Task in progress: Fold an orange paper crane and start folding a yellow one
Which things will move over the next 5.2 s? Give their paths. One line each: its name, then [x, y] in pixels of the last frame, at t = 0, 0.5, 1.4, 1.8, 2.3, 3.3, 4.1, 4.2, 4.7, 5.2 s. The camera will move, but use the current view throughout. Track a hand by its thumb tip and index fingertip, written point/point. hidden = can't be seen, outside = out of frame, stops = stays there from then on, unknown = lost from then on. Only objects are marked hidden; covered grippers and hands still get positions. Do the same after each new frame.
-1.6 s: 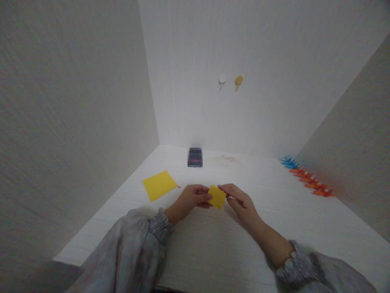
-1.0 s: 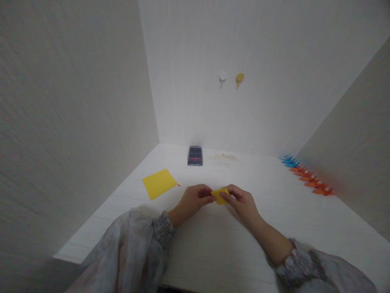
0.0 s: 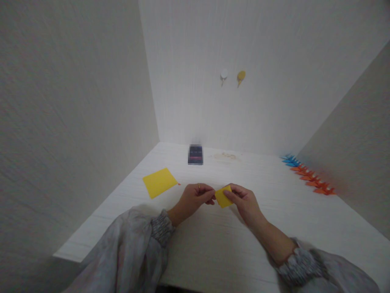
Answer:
folded yellow origami paper: [224, 197] [224, 197] [225, 197] [223, 198] [224, 198] [223, 202] [221, 205] [221, 205] [222, 208] [219, 201]
left hand: [216, 192]/[216, 194] [218, 197]/[219, 197] [218, 197]/[217, 197] [217, 196]/[216, 196] [217, 196]/[215, 197] [218, 198]/[217, 199] [219, 197]/[217, 200] [219, 197]/[217, 201] [219, 200]/[218, 201] [216, 194]/[214, 196]
right hand: [225, 192]/[223, 194] [224, 191]/[223, 193] [224, 191]/[223, 195] [224, 193]/[222, 195] [226, 191]/[223, 193] [223, 194]/[222, 198] stops

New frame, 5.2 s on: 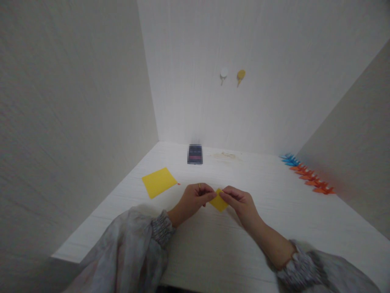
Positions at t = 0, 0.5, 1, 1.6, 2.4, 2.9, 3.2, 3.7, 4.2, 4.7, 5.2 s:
folded yellow origami paper: [219, 200] [217, 205] [216, 207] [209, 195] [214, 210] [205, 195] [212, 204] [210, 199] [217, 203] [221, 197] [217, 204]
left hand: [216, 193]/[214, 195] [217, 194]/[215, 195] [216, 195]/[214, 197] [208, 185]/[206, 188] [216, 196]/[213, 198] [204, 182]/[202, 187] [213, 190]/[210, 194] [209, 186]/[207, 190] [216, 193]/[214, 196] [214, 194]/[213, 197] [217, 196]/[214, 198]
right hand: [221, 194]/[220, 198] [218, 197]/[217, 202] [218, 198]/[219, 205] [228, 188]/[223, 193] [217, 199]/[218, 207] [225, 191]/[224, 199] [218, 196]/[216, 200] [224, 191]/[223, 199] [220, 194]/[221, 199] [226, 190]/[225, 194] [219, 194]/[220, 200]

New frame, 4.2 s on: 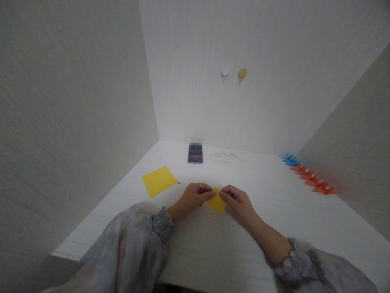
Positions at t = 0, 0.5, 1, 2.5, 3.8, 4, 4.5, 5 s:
left hand: [216, 191]/[214, 195] [214, 192]/[213, 196] [216, 194]/[213, 197] [211, 203]/[214, 195] [209, 205]/[208, 209] [209, 196]/[215, 191] [209, 197]/[216, 195] [211, 196]/[214, 188]
right hand: [220, 193]/[221, 197] [225, 189]/[225, 193] [218, 193]/[220, 198] [224, 199]/[219, 197] [217, 199]/[216, 202] [217, 201]/[215, 201] [213, 209]/[212, 200] [222, 193]/[219, 199]

